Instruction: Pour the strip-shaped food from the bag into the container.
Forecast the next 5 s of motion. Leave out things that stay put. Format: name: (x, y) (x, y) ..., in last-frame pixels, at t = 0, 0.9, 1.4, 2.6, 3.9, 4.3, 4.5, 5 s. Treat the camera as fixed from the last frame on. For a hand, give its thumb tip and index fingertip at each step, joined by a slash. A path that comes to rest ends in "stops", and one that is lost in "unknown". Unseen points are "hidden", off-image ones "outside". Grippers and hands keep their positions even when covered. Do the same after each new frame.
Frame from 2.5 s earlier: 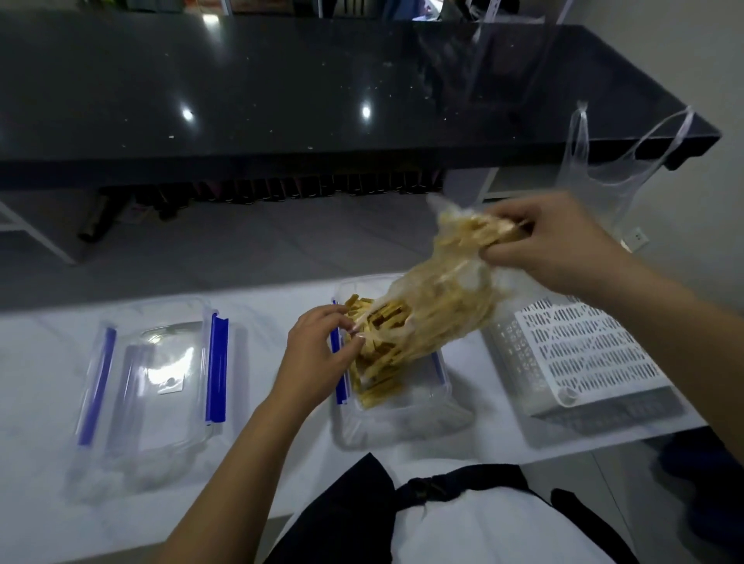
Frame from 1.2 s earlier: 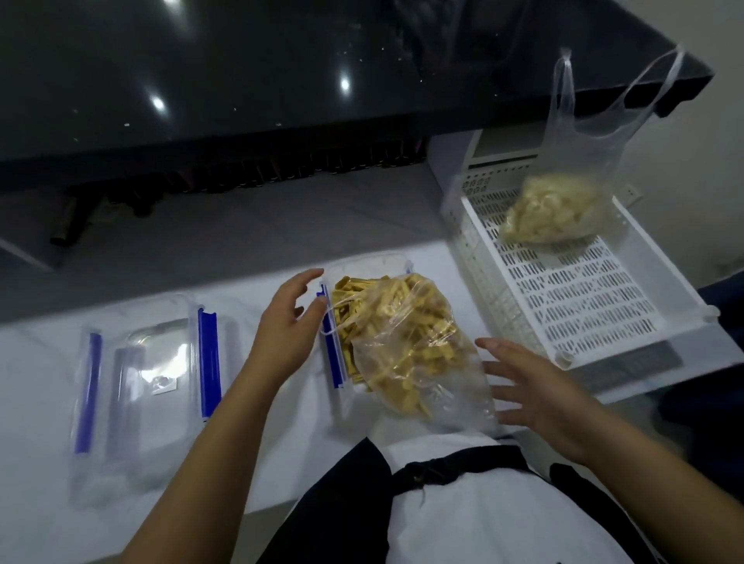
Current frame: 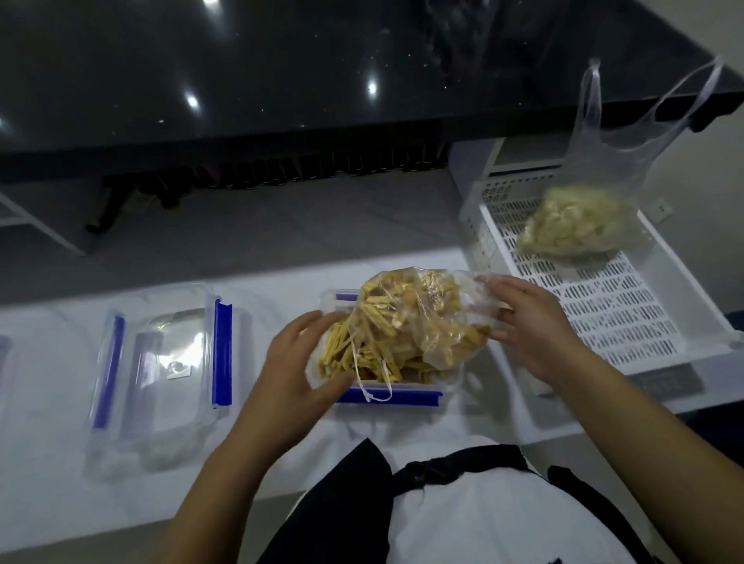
clear plastic bag for yellow strips: (421, 316) (405, 285) (406, 275) (396, 256) (410, 236) (413, 233) (416, 238) (473, 206)
left hand: (358, 370)/(348, 310) (334, 237)/(348, 227) (346, 271)/(346, 209) (382, 302)/(392, 309) (340, 254)/(353, 262) (337, 253)/(348, 259) (346, 256)/(355, 258) (396, 203)/(401, 205)
right hand: (488, 283)/(475, 280) (509, 226)/(510, 234) (460, 282)/(455, 266) (454, 284)/(446, 287) (461, 249)/(446, 261) (467, 245)/(451, 257) (466, 261)/(458, 266) (494, 256)/(488, 260)

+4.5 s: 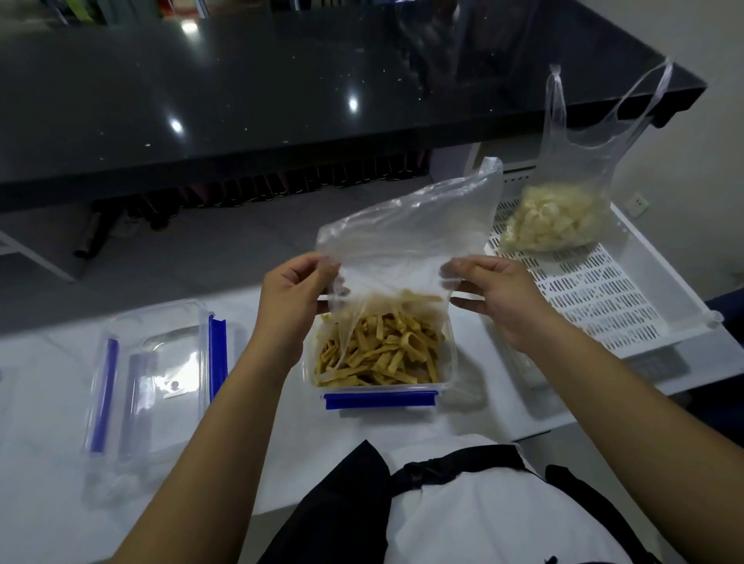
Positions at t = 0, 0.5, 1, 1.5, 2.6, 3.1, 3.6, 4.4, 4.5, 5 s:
clear plastic bag for yellow strips: (401, 242) (452, 207) (477, 196) (467, 176) (458, 166) (399, 213) (479, 270) (591, 303) (579, 307) (569, 311)
left hand: (335, 263)/(343, 264) (379, 208)/(384, 210) (400, 190)/(409, 191) (388, 179)/(395, 181) (387, 174)/(396, 177) (330, 235)/(338, 232) (466, 241)/(483, 243) (606, 278)/(593, 252) (610, 301)/(579, 260) (588, 321)/(560, 279)
right hand: (451, 261)/(444, 266) (478, 254)/(472, 259) (442, 296)/(435, 294) (457, 283)/(438, 286) (464, 266)/(447, 271) (483, 278)/(479, 276) (533, 274)/(529, 246) (633, 275)/(626, 240) (603, 301)/(591, 265) (603, 308)/(582, 282)

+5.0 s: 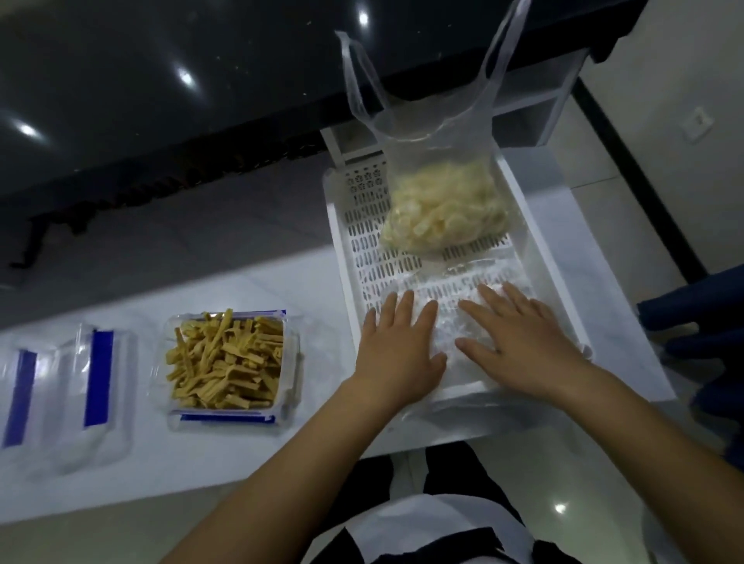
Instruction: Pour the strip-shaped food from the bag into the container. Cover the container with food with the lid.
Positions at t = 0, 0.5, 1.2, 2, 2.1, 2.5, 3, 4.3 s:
clear lid with blue rim: hidden outside outside outside outside (64, 372) (166, 364) (204, 384)
left hand: (444, 344)/(429, 290) (180, 384)/(132, 335) outside outside outside (64, 441)/(15, 341) (169, 425)/(150, 347) (148, 383)/(147, 350)
right hand: (455, 333)/(457, 292) (228, 391)/(228, 325) (20, 473)/(22, 421) outside outside (33, 391)/(95, 320) (100, 416)/(170, 277) (157, 393)/(218, 326)

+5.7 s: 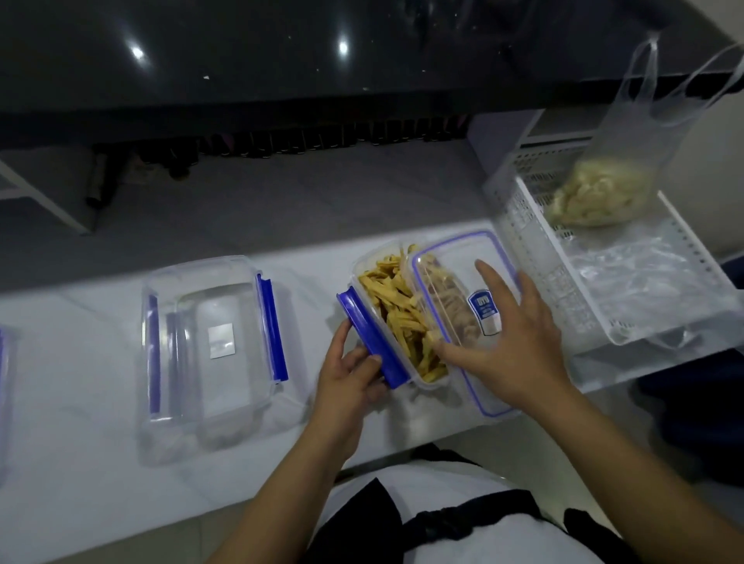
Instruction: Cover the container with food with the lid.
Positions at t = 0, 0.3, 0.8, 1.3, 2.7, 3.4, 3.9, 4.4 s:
clear container with blue clips: (407, 316) (423, 307) (425, 304) (421, 300) (419, 299) (423, 295) (425, 292) (420, 326)
clear lid with blue rim: (479, 320) (509, 359) (477, 342) (449, 303) (513, 334) (484, 351) (433, 283) (426, 320)
left hand: (387, 355)/(353, 316) (399, 343)/(370, 303) (398, 341)/(371, 304) (393, 335)/(370, 301) (402, 333)/(375, 302) (409, 331)/(382, 300) (400, 327)/(377, 290) (419, 334)/(389, 292)
right hand: (437, 345)/(480, 258) (470, 384)/(503, 304) (441, 367)/(471, 291) (409, 324)/(440, 256) (481, 360)/(510, 277) (452, 383)/(474, 301) (395, 303)/(428, 244) (426, 333)/(436, 285)

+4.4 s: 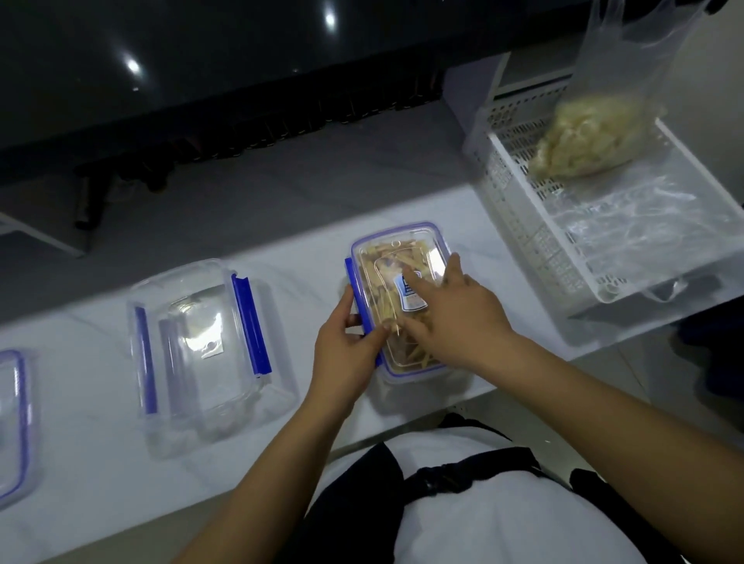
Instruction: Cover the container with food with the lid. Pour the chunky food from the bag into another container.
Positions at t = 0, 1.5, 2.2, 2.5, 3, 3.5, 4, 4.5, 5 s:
clear container with blue clips: (403, 305) (417, 300) (411, 288) stops
clear lid with blue rim: (407, 299) (416, 295) (416, 280) stops
plastic bag of pale food chunks: (596, 120) (596, 120) (596, 120) (596, 120) (602, 119) (614, 115) (626, 91) (580, 141) (411, 258)
left hand: (388, 316)/(357, 277) (414, 382)/(387, 286) (430, 274)/(427, 211) (544, 116)/(567, 21) outside outside outside outside (259, 103)/(259, 61)
right hand: (396, 314)/(405, 263) (454, 363)/(445, 311) (573, 233)/(587, 185) (719, 53)/(736, 30) outside outside outside (730, 102)/(579, 137) (486, 236)/(428, 240)

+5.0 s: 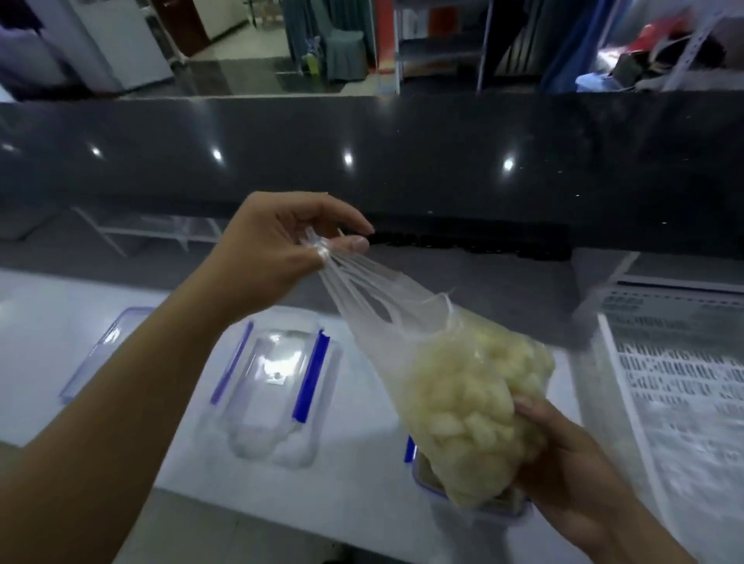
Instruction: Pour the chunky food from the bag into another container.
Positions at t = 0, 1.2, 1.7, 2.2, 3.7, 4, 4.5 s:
plastic bag of pale food chunks: (459, 390) (364, 370) (358, 353) (350, 345) (333, 342) (323, 338) (322, 336)
left hand: (369, 244)/(379, 222) (218, 334)/(217, 329) (217, 334)/(212, 327) (211, 335)/(206, 328) (199, 337)/(196, 331) (198, 335)/(200, 331) (200, 344)/(207, 340)
right hand: (517, 404)/(475, 381) (339, 364)/(357, 335) (333, 341)/(354, 311) (324, 328)/(348, 303) (310, 323)/(340, 286) (296, 321)/(328, 276) (286, 320)/(321, 274)

